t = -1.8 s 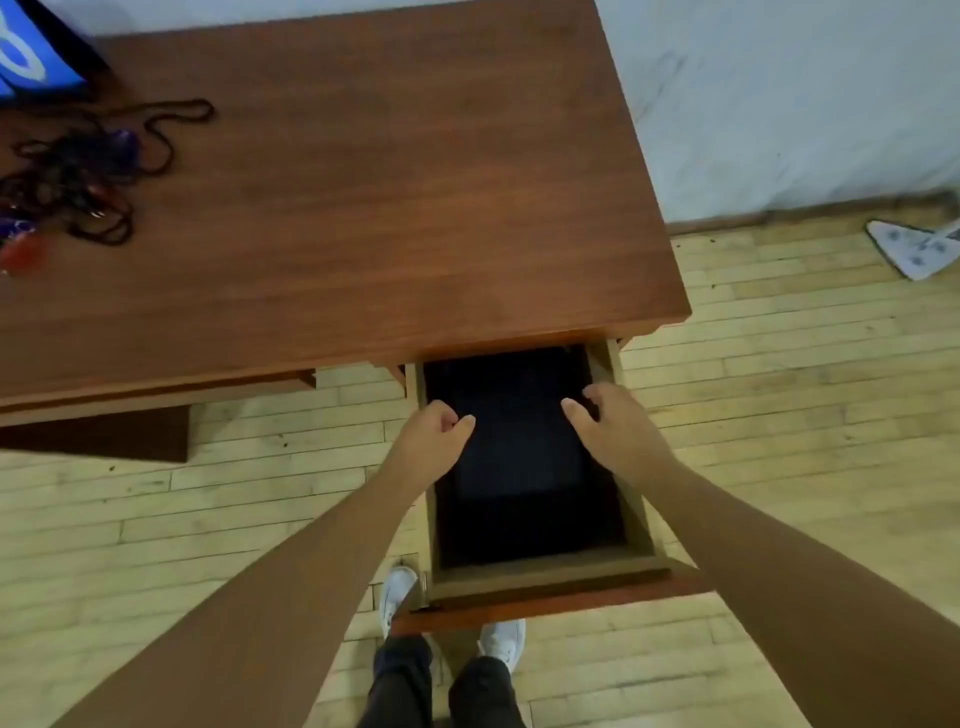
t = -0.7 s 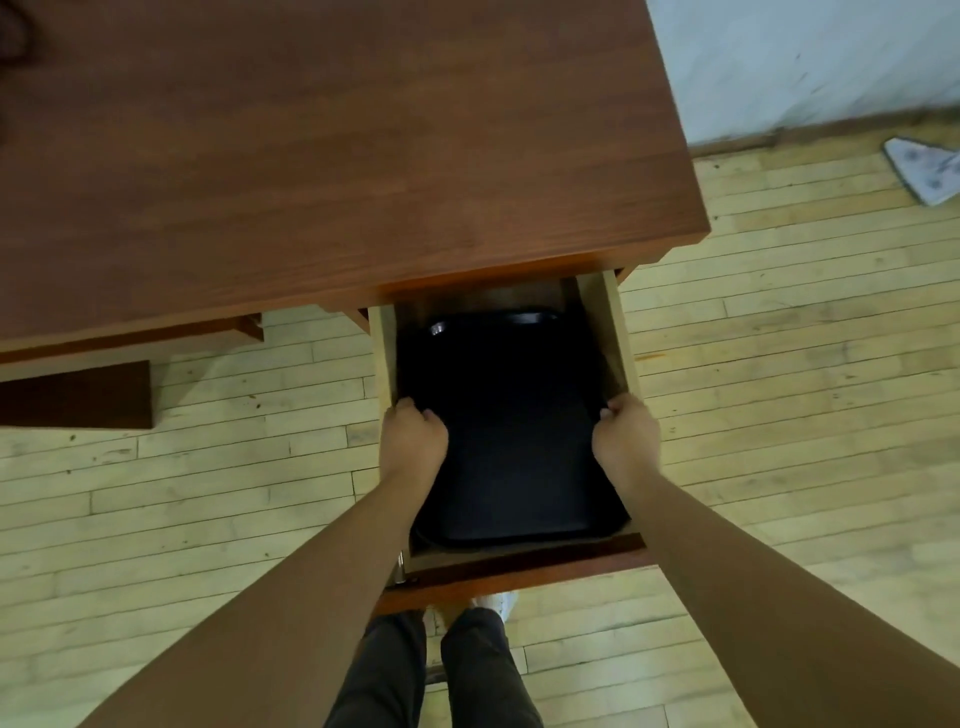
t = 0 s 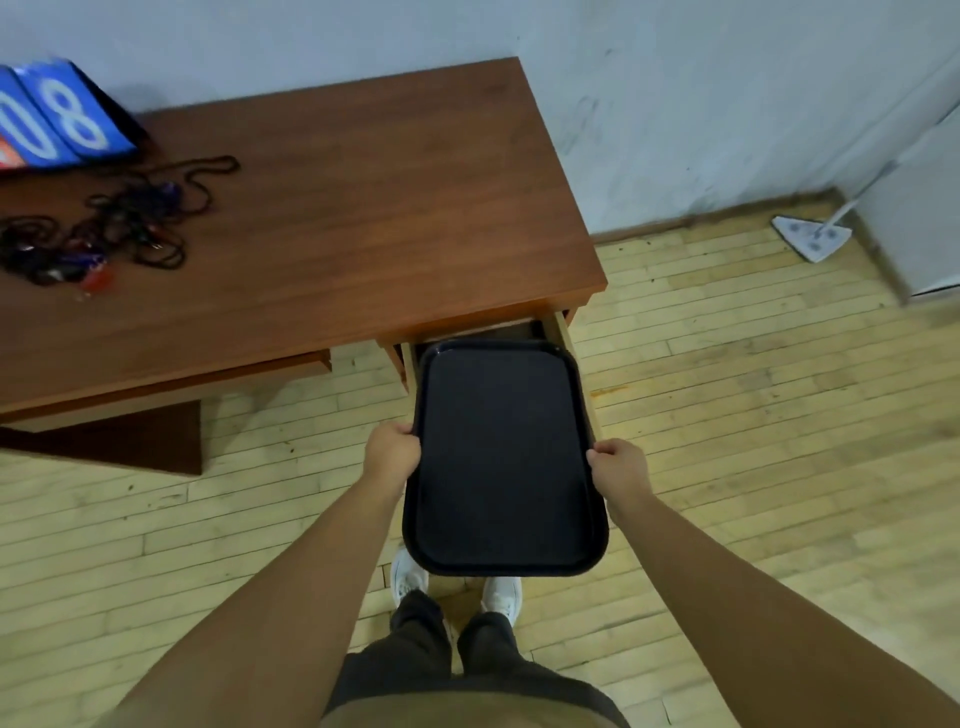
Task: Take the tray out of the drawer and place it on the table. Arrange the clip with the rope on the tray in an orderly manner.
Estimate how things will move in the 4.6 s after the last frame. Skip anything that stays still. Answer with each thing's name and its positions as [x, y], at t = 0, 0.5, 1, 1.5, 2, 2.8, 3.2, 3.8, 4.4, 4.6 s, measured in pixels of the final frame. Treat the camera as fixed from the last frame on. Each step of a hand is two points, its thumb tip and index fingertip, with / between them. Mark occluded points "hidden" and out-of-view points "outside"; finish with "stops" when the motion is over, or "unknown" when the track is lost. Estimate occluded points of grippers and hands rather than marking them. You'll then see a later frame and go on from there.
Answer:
black plastic tray: [502, 458] [445, 387] [297, 310] [290, 303] [305, 286] [317, 280] [324, 282] [327, 280] [316, 271] [316, 271]
left hand: [413, 447]/[434, 436] [334, 381]/[341, 366] [183, 314]/[193, 302] [190, 299]/[197, 290] [216, 293]/[217, 287] [204, 268]/[182, 271] [192, 289]/[196, 288] [179, 295]/[180, 299] outside [7, 265]/[20, 267]
right hand: [597, 456]/[589, 450] [558, 381]/[553, 373] [392, 290]/[391, 289] [358, 285]/[361, 285] [366, 262]/[371, 262] [400, 300]/[408, 290] [416, 267]/[422, 260] [380, 231]/[401, 225] [151, 174]/[175, 165] [108, 216]/[127, 210]

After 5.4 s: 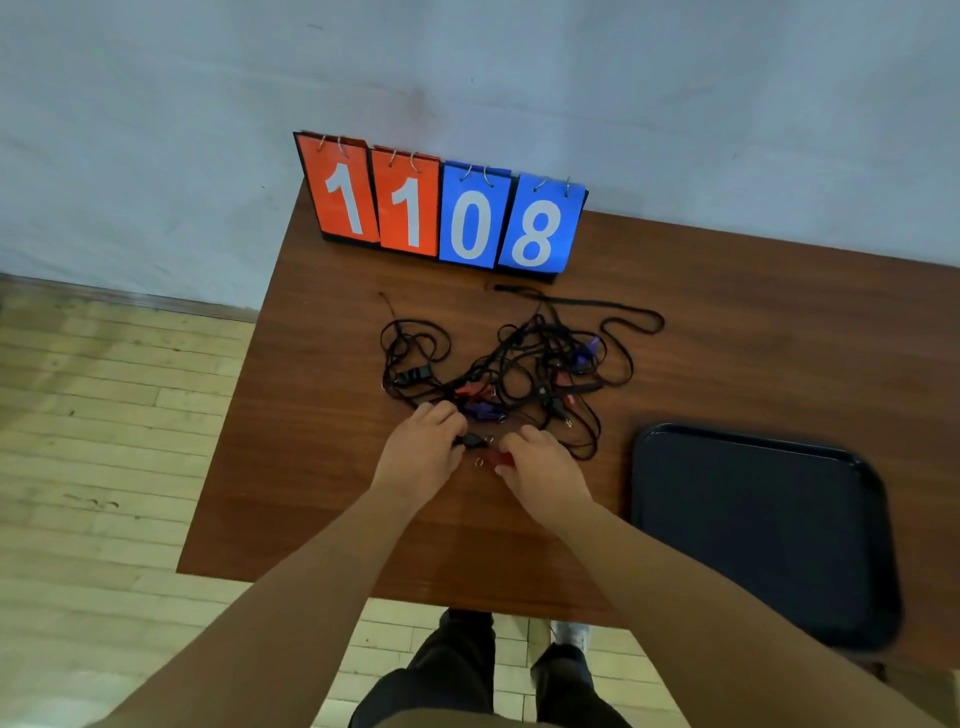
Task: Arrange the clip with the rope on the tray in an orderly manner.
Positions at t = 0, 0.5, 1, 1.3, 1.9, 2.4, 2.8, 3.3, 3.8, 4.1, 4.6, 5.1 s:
black whistle: [470, 440] [456, 426] [593, 433] [661, 442] [681, 452] [693, 452] [702, 450] stops
red whistle: [501, 458] [564, 435] [702, 425] [757, 455] [719, 457] stops
blue whistle: [482, 410] [482, 410] [482, 410] [482, 410] [482, 410] [482, 410] [482, 410] [482, 410] [482, 410] [493, 419] [480, 418] [517, 398]
blue whistle: [586, 353] [586, 353] [586, 353] [586, 353] [586, 353] [586, 353] [586, 353] [586, 353] [586, 353] [583, 359] [595, 357] [639, 345]
left hand: [459, 443]/[461, 434] [462, 433]/[454, 410] [602, 437]/[595, 427] [671, 453]/[659, 446] [688, 459]/[672, 444] [688, 459]/[679, 444] [702, 459]/[690, 450] [675, 434]/[667, 426] [492, 419]/[487, 398] [484, 425]/[487, 403] [492, 424]/[473, 394] [529, 396]/[529, 390]
right hand: [498, 462]/[500, 444] [554, 442]/[565, 436] [700, 440]/[685, 418] [746, 463]/[750, 451] [712, 461]/[722, 450] [725, 466]/[722, 459] [729, 461]/[722, 456] [743, 437]/[737, 428] [608, 385]/[610, 365] [608, 367]/[589, 340] [603, 356]/[606, 359] [657, 347]/[653, 338]

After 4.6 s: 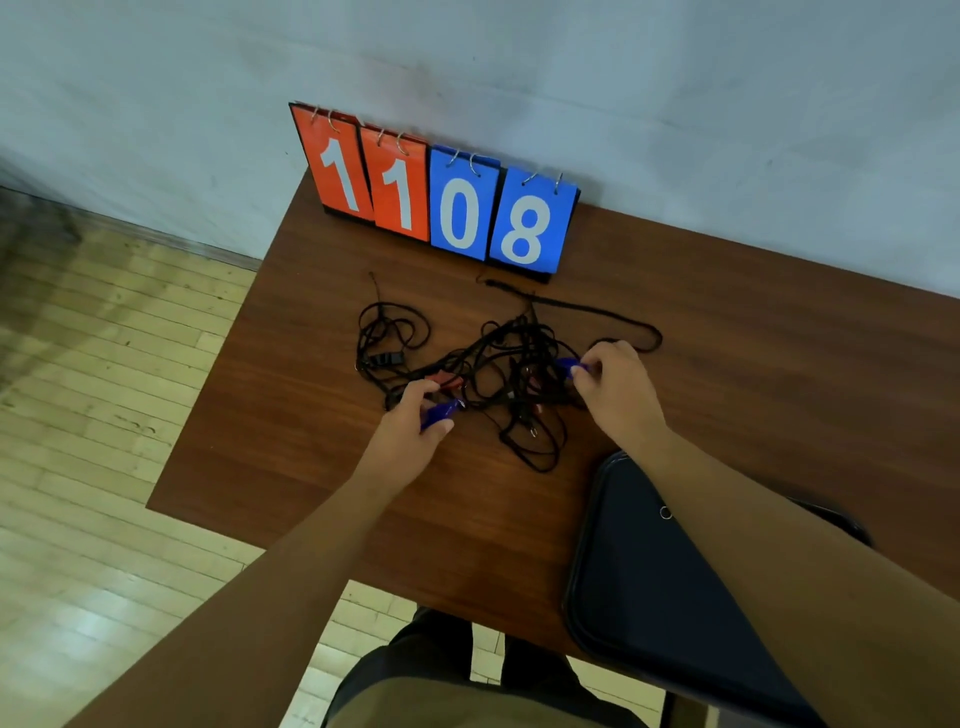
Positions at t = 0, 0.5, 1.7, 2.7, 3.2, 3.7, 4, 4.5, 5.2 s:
blue whistle: [438, 413] [463, 401] hidden [597, 439] [634, 473] [635, 471] [636, 471] [656, 472] [669, 475]
blue whistle: [570, 368] [602, 364] [590, 404] [751, 451] [784, 536] [727, 499] [721, 499] [718, 496] [720, 491]
left hand: [447, 420]/[437, 387] [475, 401]/[477, 394] [563, 378]/[568, 403] [607, 455]/[609, 440] [638, 490]/[637, 482] [648, 481]/[631, 462] [643, 482]/[629, 459] [656, 477]/[637, 458] [664, 481]/[651, 452]
right hand: [577, 368]/[582, 371] [619, 370]/[616, 360] [603, 408]/[604, 381] [750, 456]/[754, 451] [772, 536]/[783, 532] [725, 510]/[733, 507] [719, 510]/[732, 506] [719, 504]/[722, 502] [720, 497]/[722, 493]

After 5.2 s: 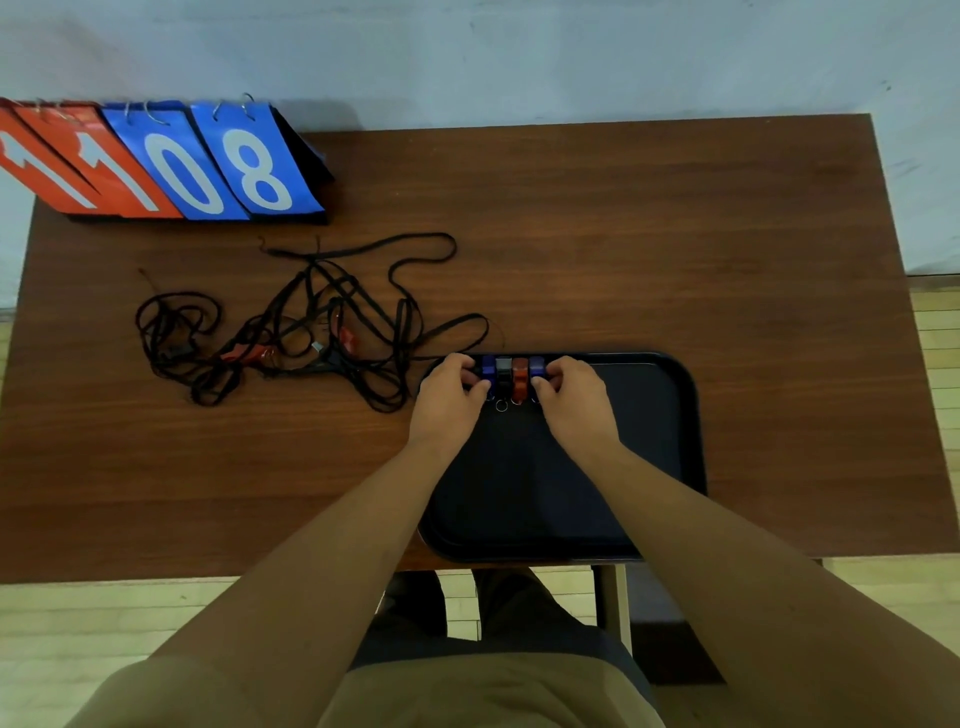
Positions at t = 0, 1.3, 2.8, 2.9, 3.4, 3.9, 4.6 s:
red whistle: [246, 354] [262, 355] [127, 333] [133, 328] [312, 354] [420, 377] [461, 380]
red whistle: [345, 336] [346, 334] [264, 339] [237, 349] [363, 352] [583, 383] [574, 377]
left hand: [484, 379]/[470, 357] [253, 360]/[247, 340] [129, 328]/[146, 329] [143, 319]/[164, 326] [334, 346]/[336, 365] [429, 359]/[429, 363] [465, 393]/[452, 386]
right hand: [539, 376]/[546, 372] [338, 343]/[356, 325] [277, 334]/[279, 318] [250, 347]/[254, 326] [377, 350]/[372, 330] [583, 384]/[584, 372] [571, 386]/[579, 379]

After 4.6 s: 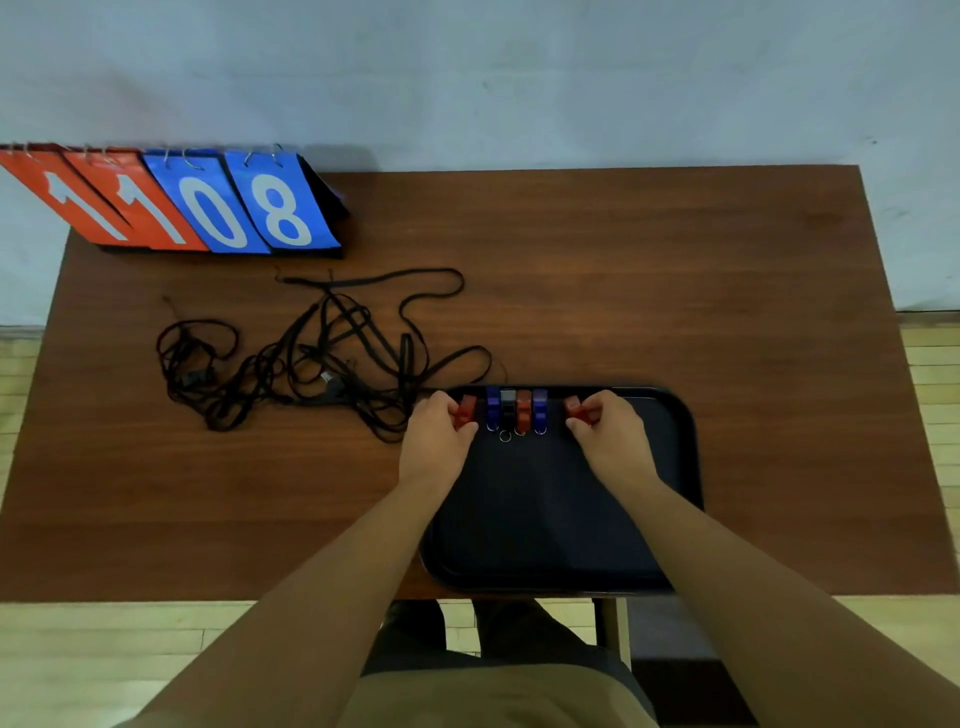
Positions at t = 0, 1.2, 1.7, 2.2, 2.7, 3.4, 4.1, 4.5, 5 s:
red whistle: [466, 410] [486, 403] [494, 409] stops
black whistle: [195, 378] [195, 378] [195, 378] [195, 378] [210, 384] [182, 371] [201, 384] [316, 399] [433, 404]
black whistle: [334, 384] [334, 384] [334, 384] [334, 384] [331, 389] [254, 373] [256, 390] [392, 404] [602, 417]
left hand: [471, 423]/[458, 416] [486, 407]/[476, 393] [360, 378]/[357, 375] [214, 403]/[212, 381] [220, 387]/[207, 374] [212, 359]/[227, 373] [226, 375]/[241, 387] [331, 400]/[341, 401] [441, 402]/[430, 387]
right hand: [573, 418]/[581, 412] [563, 408]/[572, 403] [490, 375]/[501, 356] [323, 393]/[343, 370] [323, 397]/[339, 381] [226, 390]/[263, 362] [257, 386]/[273, 379] [392, 417]/[405, 405] [601, 429]/[616, 426]

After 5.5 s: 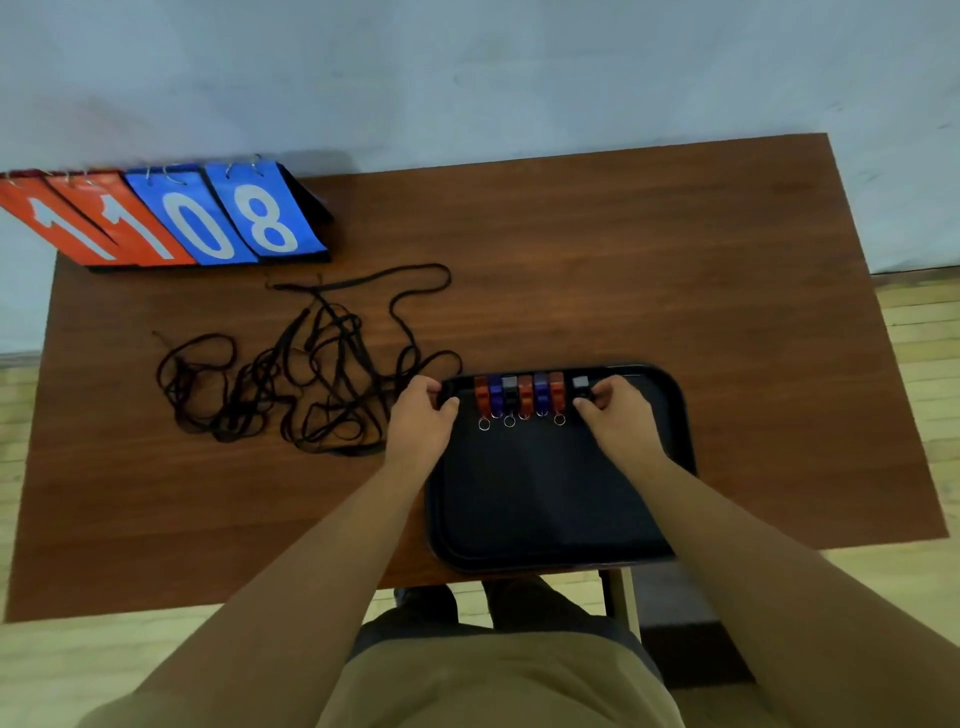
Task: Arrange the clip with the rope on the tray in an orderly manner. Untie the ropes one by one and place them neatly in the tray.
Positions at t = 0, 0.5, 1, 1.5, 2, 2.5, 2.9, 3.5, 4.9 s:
black whistle: [451, 392] [458, 392] [472, 390] [482, 390] stops
tangled black ropes: [307, 369] [307, 369] [307, 369] [307, 369] [307, 369] [313, 367] [306, 374] [252, 365] [227, 369]
left hand: [451, 395]/[434, 385] [456, 396]/[442, 383] [469, 398]/[463, 379] [480, 398]/[473, 378] [426, 396]/[422, 383] [314, 459]/[308, 427] [282, 439]/[277, 435] [186, 335]/[208, 320] [154, 310]/[175, 322]
right hand: [579, 399]/[594, 394] [578, 394]/[588, 389] [583, 395]/[589, 390] [594, 395]/[597, 382] [575, 375]/[577, 357] [352, 443]/[353, 418] [351, 433]/[354, 430] [236, 350]/[252, 309] [171, 263]/[167, 281]

